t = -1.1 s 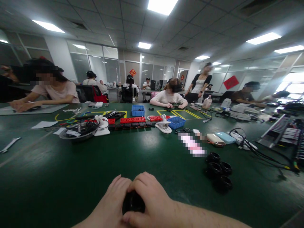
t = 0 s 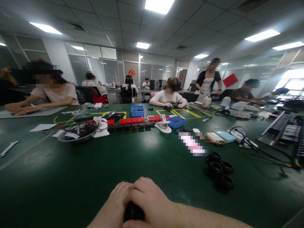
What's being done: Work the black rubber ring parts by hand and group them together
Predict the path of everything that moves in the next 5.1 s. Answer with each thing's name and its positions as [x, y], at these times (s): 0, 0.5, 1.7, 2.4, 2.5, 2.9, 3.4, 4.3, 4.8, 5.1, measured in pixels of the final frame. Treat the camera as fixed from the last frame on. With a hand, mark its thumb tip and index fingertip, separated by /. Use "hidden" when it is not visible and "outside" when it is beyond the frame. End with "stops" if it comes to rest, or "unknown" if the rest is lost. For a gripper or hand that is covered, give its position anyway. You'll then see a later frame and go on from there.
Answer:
black threaded ring fitting: [134, 213] [131, 216] [123, 214] [133, 213] [132, 216] [121, 218] [132, 212] [134, 209] [141, 208] [139, 211]
black rubber ring collar: [134, 212] [131, 214] [123, 212] [134, 211] [133, 213] [121, 216] [132, 209] [135, 206] [138, 207] [135, 210]
left hand: [138, 225]/[141, 194] outside/[140, 204] [134, 227]/[138, 215] [130, 225]/[140, 206] [128, 225]/[140, 206] [128, 227]/[143, 206] [138, 227]/[142, 195] outside/[141, 186] [133, 221]/[149, 190] outside/[146, 202]
right hand: outside/[127, 207] outside/[119, 213] outside outside/[129, 209] [126, 227]/[127, 214] outside outside/[127, 201] outside/[128, 191] outside/[129, 205] outside/[130, 210]

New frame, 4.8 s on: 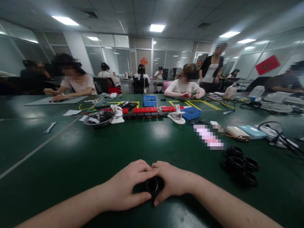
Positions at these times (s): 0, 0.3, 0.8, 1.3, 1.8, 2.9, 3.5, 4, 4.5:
black threaded ring fitting: [154, 187] [153, 189] [152, 187] [156, 172] [158, 160] [156, 159] [146, 162] [105, 140] hidden
black rubber ring collar: [152, 185] [150, 187] [135, 153] [138, 160] [150, 181] [166, 172] [161, 162] stops
left hand: [148, 195]/[164, 173] [149, 204]/[160, 182] [140, 156]/[139, 145] [143, 165]/[144, 153] [151, 191]/[152, 172] [152, 169]/[152, 148] [149, 167]/[150, 159] [109, 140]/[107, 138] unknown
right hand: [156, 209]/[144, 182] [155, 208]/[145, 187] [155, 204]/[146, 184] [156, 185]/[153, 171] [157, 157]/[161, 145] [166, 186]/[163, 168] [158, 173]/[154, 157] [159, 171]/[155, 157] [157, 168]/[154, 157]

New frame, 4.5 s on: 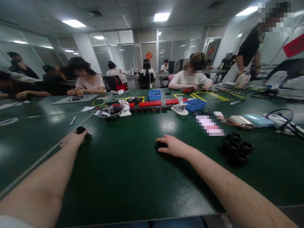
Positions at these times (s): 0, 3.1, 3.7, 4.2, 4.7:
black rubber ring collar: [161, 146] [83, 131] stops
black rubber ring assembly: [233, 138] [233, 138] [204, 134] [145, 146] [152, 155]
right hand: [158, 149]/[156, 141] [224, 113]/[228, 114] [205, 132]/[206, 131] [139, 148]/[147, 144] [149, 160]/[154, 152]

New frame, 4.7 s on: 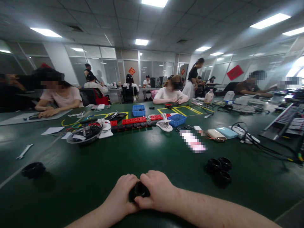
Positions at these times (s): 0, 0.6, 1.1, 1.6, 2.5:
black rubber ring assembly: [140, 191] [140, 198] [141, 207] [139, 206] [139, 202]
left hand: [141, 202]/[141, 192] [142, 208]/[142, 198] [139, 213]/[141, 200] stops
right hand: [136, 202]/[142, 187] [140, 193]/[140, 194] [134, 208]/[140, 198] [133, 212]/[139, 194] [135, 218]/[136, 193]

